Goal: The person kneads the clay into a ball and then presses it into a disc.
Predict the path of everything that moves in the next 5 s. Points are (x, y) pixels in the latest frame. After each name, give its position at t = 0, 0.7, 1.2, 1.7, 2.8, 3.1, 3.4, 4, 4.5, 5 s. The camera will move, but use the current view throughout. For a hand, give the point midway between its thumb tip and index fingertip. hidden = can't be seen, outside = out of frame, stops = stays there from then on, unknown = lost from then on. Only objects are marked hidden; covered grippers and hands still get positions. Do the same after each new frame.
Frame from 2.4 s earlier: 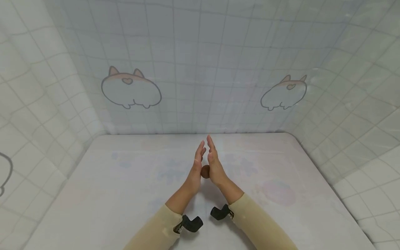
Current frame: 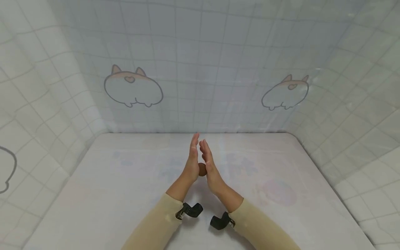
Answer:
left hand: (190, 140) (199, 148) (193, 146) (196, 149) (188, 143) (196, 149) (199, 152) (191, 146) (194, 146) (197, 150)
right hand: (201, 150) (210, 139) (205, 145) (209, 146) (201, 152) (206, 145) (210, 140) (203, 150) (208, 148) (208, 145)

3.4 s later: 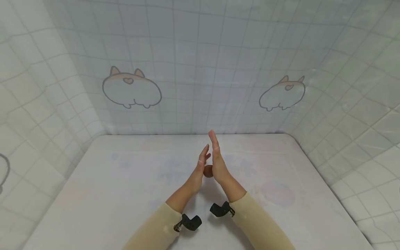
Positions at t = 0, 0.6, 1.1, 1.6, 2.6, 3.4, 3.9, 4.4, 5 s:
brown clay ball: (208, 171) (203, 172) (205, 173) (208, 173) (204, 172) (206, 173) (202, 174) (200, 175) (206, 175)
left hand: (198, 152) (190, 146) (193, 147) (196, 150) (193, 148) (195, 152) (190, 147) (188, 143) (197, 153)
right hand: (209, 140) (202, 150) (207, 148) (207, 145) (206, 147) (205, 143) (199, 152) (198, 156) (206, 144)

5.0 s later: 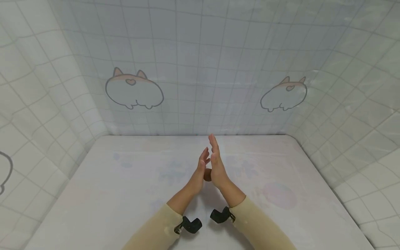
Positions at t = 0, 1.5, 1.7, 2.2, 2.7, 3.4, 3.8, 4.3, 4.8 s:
left hand: (199, 153) (198, 150) (199, 151) (190, 148) (190, 147) (197, 154) (191, 150) (198, 153) (196, 154)
right hand: (208, 144) (210, 146) (210, 144) (202, 155) (204, 159) (207, 145) (202, 155) (210, 153) (208, 147)

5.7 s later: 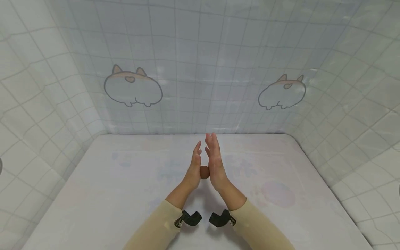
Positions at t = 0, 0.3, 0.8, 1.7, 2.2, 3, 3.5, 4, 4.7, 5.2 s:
left hand: (193, 148) (194, 151) (189, 149) (195, 150) (199, 156) (191, 147) (197, 155) (191, 149) (193, 151) (190, 149)
right hand: (210, 144) (208, 139) (199, 144) (204, 155) (212, 144) (205, 154) (211, 145) (204, 150) (211, 146) (206, 147)

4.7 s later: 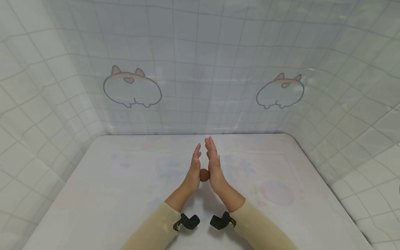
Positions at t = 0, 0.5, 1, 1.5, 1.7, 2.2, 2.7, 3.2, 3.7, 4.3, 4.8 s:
left hand: (192, 151) (189, 149) (185, 143) (200, 155) (199, 154) (193, 149) (181, 145) (195, 154) (193, 152) (187, 145) (200, 153)
right hand: (209, 146) (204, 146) (200, 154) (211, 144) (210, 143) (200, 151) (198, 155) (205, 147) (203, 147) (201, 150) (210, 141)

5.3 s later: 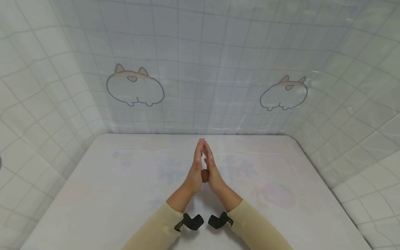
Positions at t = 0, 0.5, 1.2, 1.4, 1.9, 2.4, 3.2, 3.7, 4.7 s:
left hand: (195, 149) (191, 146) (200, 154) (198, 151) (188, 144) (192, 148) (196, 149) (194, 143) (197, 152)
right hand: (203, 147) (203, 152) (211, 144) (207, 145) (202, 152) (205, 148) (202, 146) (201, 152) (204, 145)

